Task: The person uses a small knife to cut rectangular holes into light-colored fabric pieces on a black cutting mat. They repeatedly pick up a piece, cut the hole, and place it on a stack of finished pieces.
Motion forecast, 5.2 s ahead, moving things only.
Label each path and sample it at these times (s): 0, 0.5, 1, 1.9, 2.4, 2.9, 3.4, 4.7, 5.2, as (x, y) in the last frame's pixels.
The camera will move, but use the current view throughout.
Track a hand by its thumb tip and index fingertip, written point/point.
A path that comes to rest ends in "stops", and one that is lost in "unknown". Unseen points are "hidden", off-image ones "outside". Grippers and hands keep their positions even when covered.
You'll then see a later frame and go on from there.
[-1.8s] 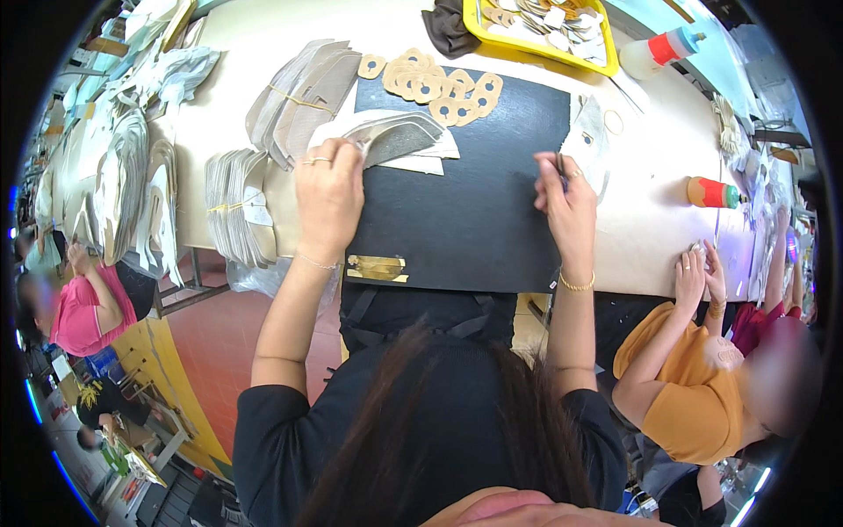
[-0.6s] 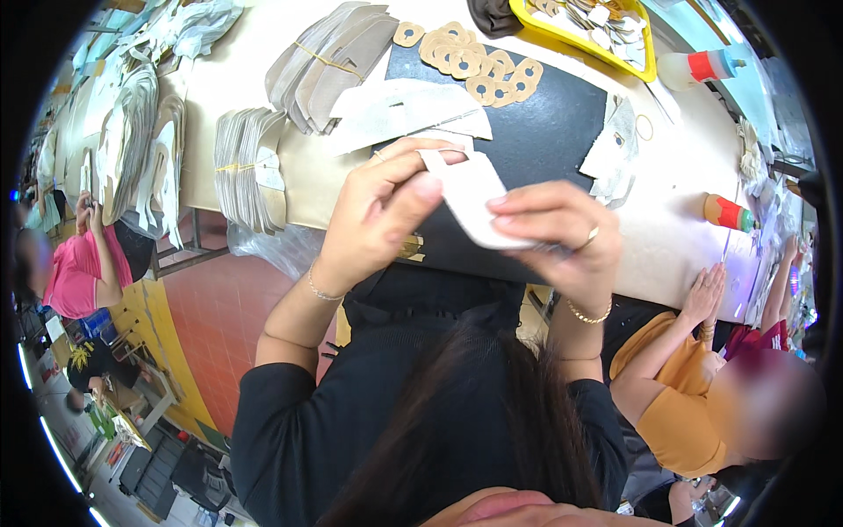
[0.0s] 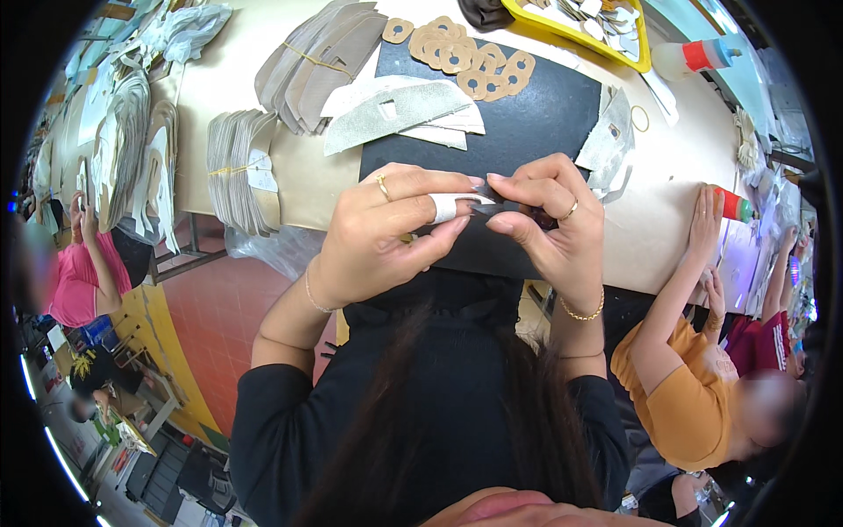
small purple-handled snips: (511, 208) (495, 216) (499, 217) (501, 219) (502, 222) (505, 216) (511, 223) (531, 213) (507, 229)
silver-grey fabric piece with a rectangular hole: (450, 208) (457, 218) (462, 218) (463, 221) (466, 226) (473, 228) (464, 226) (463, 245) (462, 261)
left hand: (455, 221)/(465, 208) (459, 233)/(466, 226) (468, 237)/(479, 227) (469, 243)/(479, 235) (473, 248)/(480, 239) (473, 249)/(482, 237) (478, 233)/(475, 226) (458, 196)/(482, 249) (467, 200)/(474, 261)
right hand: (483, 225)/(493, 181) (488, 230)/(494, 190) (494, 232)/(501, 195) (495, 237)/(503, 196) (494, 242)/(503, 200) (501, 231)/(511, 198) (495, 244)/(510, 203) (512, 228)/(527, 192) (495, 247)/(509, 207)

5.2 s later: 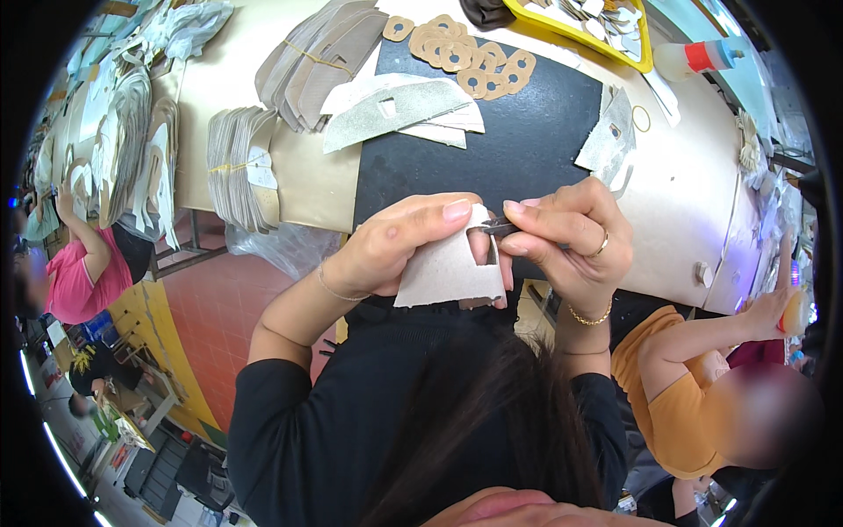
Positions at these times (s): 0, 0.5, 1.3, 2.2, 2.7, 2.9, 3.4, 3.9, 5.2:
small purple-handled snips: (504, 228) (502, 233) (524, 192) (511, 90) (513, 165) (493, 179) (501, 177) (528, 193) (530, 195)
silver-grey fabric piece with a rectangular hole: (458, 260) (451, 268) (462, 258) (488, 235) (493, 277) (482, 286) (475, 276) (473, 258) (473, 193)
tan patch with a keyhole cutout: (473, 83) (473, 83) (473, 83) (475, 87) (490, 166) (472, 180) stops
left hand: (464, 198)/(471, 260) (463, 204)/(482, 264) (470, 197)/(482, 258) (469, 250)/(490, 208) (464, 281)/(487, 271) (460, 286)/(481, 279) (452, 279)/(474, 271) (458, 263)/(474, 249) (454, 186)/(453, 163)
right hand: (492, 246)/(506, 206) (493, 251)/(505, 213) (522, 195)/(536, 166) (493, 98)/(507, 80) (496, 160)/(503, 156) (478, 175)/(489, 166) (486, 179)/(494, 161) (497, 203)/(502, 181) (505, 193)/(517, 183)

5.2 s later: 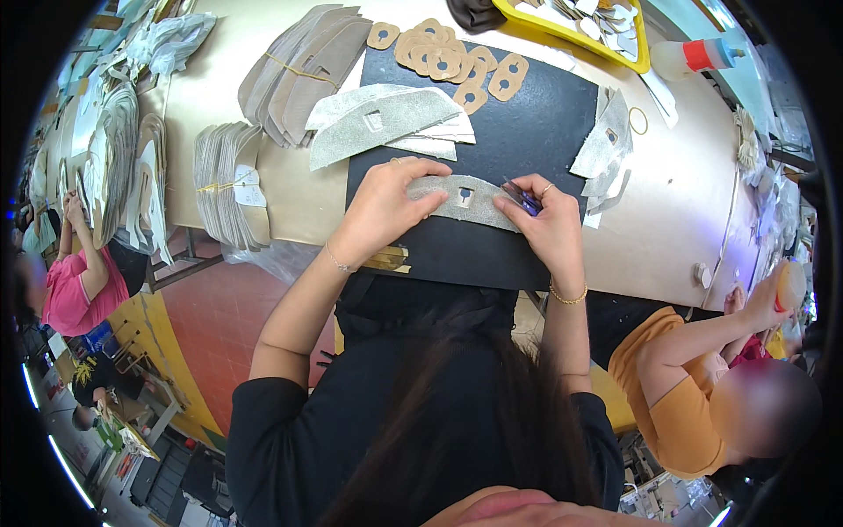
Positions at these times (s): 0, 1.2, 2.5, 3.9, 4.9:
left hand: (444, 193)/(443, 169) (445, 187)/(444, 164) (450, 186)/(444, 166) (450, 188)/(451, 174) (449, 222)/(465, 203)

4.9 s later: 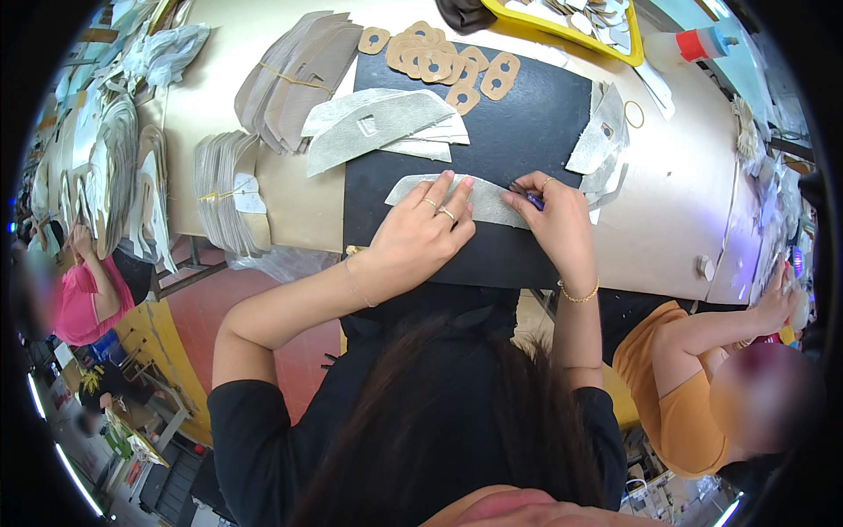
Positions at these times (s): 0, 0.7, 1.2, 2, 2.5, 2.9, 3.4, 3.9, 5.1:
small purple-handled snips: (531, 199) (603, 200) (539, 195) (467, 174) (543, 149) (496, 249) (488, 207) (478, 212) (482, 231)
silver-grey fabric piece with a rectangular hole: (464, 199) (604, 129) stops
silver-grey fabric piece with a rectangular hole: (371, 128) (398, 116) (397, 129) (394, 223) (442, 189) (430, 210) (438, 203) (440, 212) (451, 229)
left hand: (448, 228)/(463, 209) (378, 139)/(355, 105) (373, 145)/(369, 137) (366, 218)/(370, 204) (407, 198)/(422, 161) (415, 180)/(429, 178) (440, 224)/(450, 203) (438, 233)/(443, 212) (450, 249)/(455, 235)
right hand: (508, 196)/(521, 188) (581, 185)/(579, 185) (509, 181)/(514, 174) (444, 169)/(456, 150) (497, 155)/(510, 106) (461, 249)/(463, 231) (477, 222)/(480, 182) (478, 230)/(477, 194) (487, 245)/(482, 213)

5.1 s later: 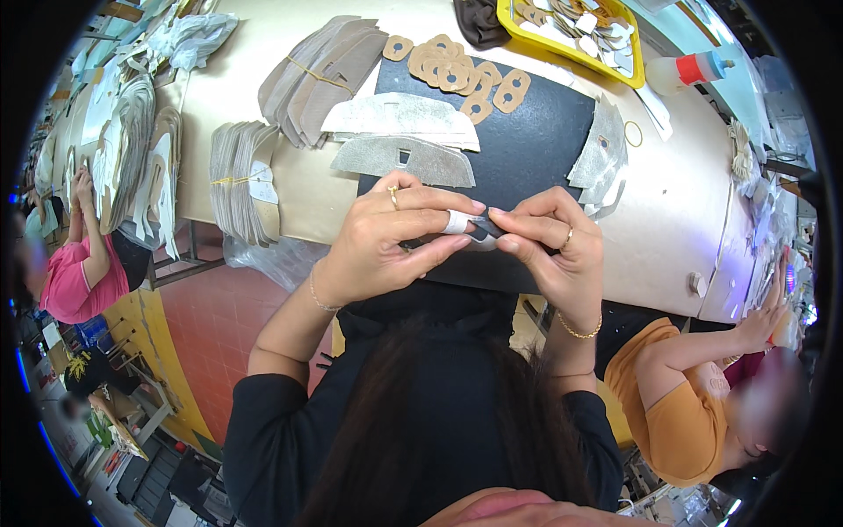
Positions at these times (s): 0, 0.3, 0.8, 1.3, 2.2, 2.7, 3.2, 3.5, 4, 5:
small purple-handled snips: (490, 228) (490, 234) (493, 238) (494, 246) (498, 242) (501, 242) (498, 242) (496, 243) (493, 243) (566, 172)
silver-grey fabric piece with a rectangular hole: (461, 225) (461, 230) (464, 234) (472, 251) (456, 265) (461, 266) (461, 269) (457, 269) (454, 270) (466, 211)
left hand: (459, 245)/(464, 230) (459, 243)/(459, 237) (461, 249)/(466, 241) (456, 267)/(465, 256) (451, 229)/(474, 253) (464, 223)/(469, 255) (466, 224)/(484, 257) (466, 223)/(478, 257) (466, 225)/(480, 261) (441, 239)/(449, 169)
right hand: (494, 242)/(492, 210) (493, 248)/(490, 214) (496, 250)/(493, 217) (498, 257)/(493, 229) (494, 256)/(495, 220) (500, 257)/(503, 222) (502, 254)/(501, 226) (502, 255)/(501, 228) (500, 257)/(495, 229) (538, 158)/(548, 146)

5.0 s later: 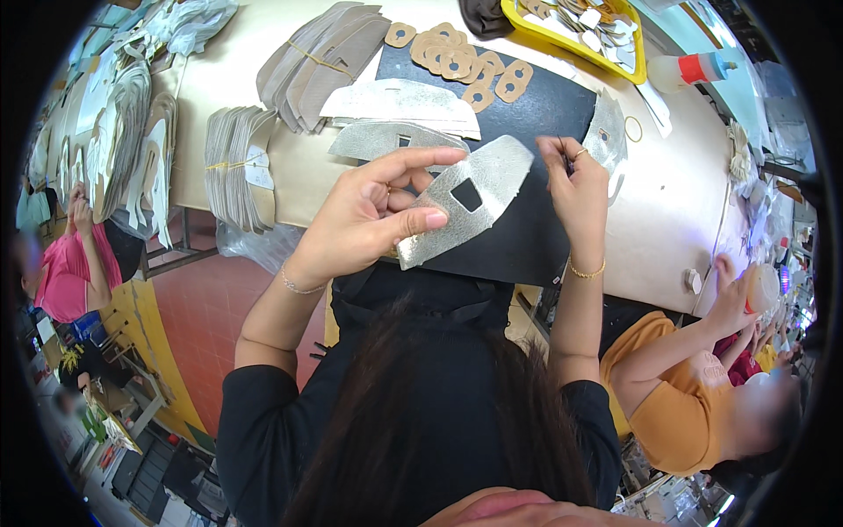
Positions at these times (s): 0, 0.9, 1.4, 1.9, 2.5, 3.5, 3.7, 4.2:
small purple-handled snips: (566, 163) (557, 124) (531, 203) (515, 240) (522, 238) (527, 215) stops
silver-grey fabric piece with a rectangular hole: (468, 198) (472, 260) (463, 270) (457, 245) (463, 244) (467, 211) stops
tan patch with a keyhole cutout: (510, 88) (516, 123) (470, 205) stops
left hand: (442, 225)/(451, 156) (447, 259)/(474, 241) (444, 261)/(468, 255) (442, 239)/(451, 206) (445, 237)/(452, 196) (446, 208)/(447, 186) stops
right hand: (539, 149)/(548, 137) (523, 124)/(529, 110) (493, 214)/(498, 197) (480, 254)/(496, 255) (486, 250)/(501, 250) (491, 213)/(506, 205) stops

